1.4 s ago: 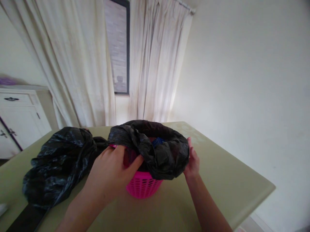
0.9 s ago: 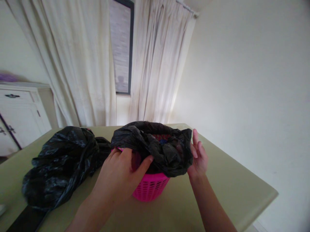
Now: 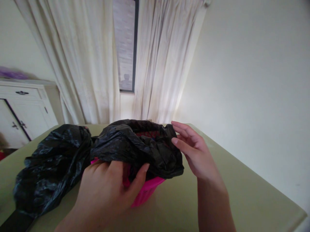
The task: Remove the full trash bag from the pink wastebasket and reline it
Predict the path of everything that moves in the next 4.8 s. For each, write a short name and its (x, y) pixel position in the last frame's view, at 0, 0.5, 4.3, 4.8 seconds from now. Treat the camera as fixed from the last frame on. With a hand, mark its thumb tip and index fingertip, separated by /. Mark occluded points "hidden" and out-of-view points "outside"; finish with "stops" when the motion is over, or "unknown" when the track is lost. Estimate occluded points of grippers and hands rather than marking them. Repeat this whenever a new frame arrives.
full black trash bag: (139, 150) (147, 145) (166, 177) (157, 182)
left hand: (142, 164)/(127, 173) (140, 163)/(131, 161) (151, 174)/(154, 156) (151, 198)/(153, 150)
right hand: (173, 137)/(173, 123) (192, 127)/(195, 114) (189, 160)/(174, 170) (153, 176)/(150, 155)

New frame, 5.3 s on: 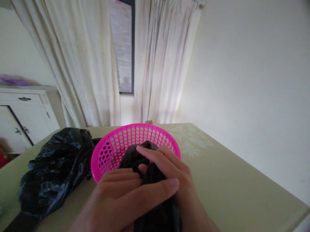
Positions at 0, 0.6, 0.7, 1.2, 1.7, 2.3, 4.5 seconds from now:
full black trash bag: (148, 173) (147, 175) (148, 174) (144, 185) (133, 169) (131, 165) (212, 130)
left hand: (146, 197)/(168, 179) (135, 176)/(146, 173) (142, 200)/(153, 189) (131, 181)/(154, 170) (122, 150)/(132, 140) (96, 127)/(102, 123) (136, 185)/(142, 171)
right hand: (146, 176)/(137, 147) (160, 153)/(153, 152) (158, 152)/(162, 152) (142, 212)/(128, 196) (144, 190)/(130, 207) (165, 185)/(158, 189) (247, 92)/(237, 89)

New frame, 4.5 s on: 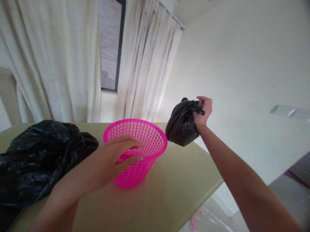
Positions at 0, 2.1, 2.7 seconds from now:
full black trash bag: (183, 124) (180, 160) (180, 160)
empty black trash bag: (41, 158) (129, 122) (135, 136)
left hand: (137, 154)/(139, 148) (66, 118)/(75, 107) (135, 146)/(133, 133)
right hand: (202, 101)/(198, 99) (158, 125)/(160, 125) (147, 109)/(150, 108)

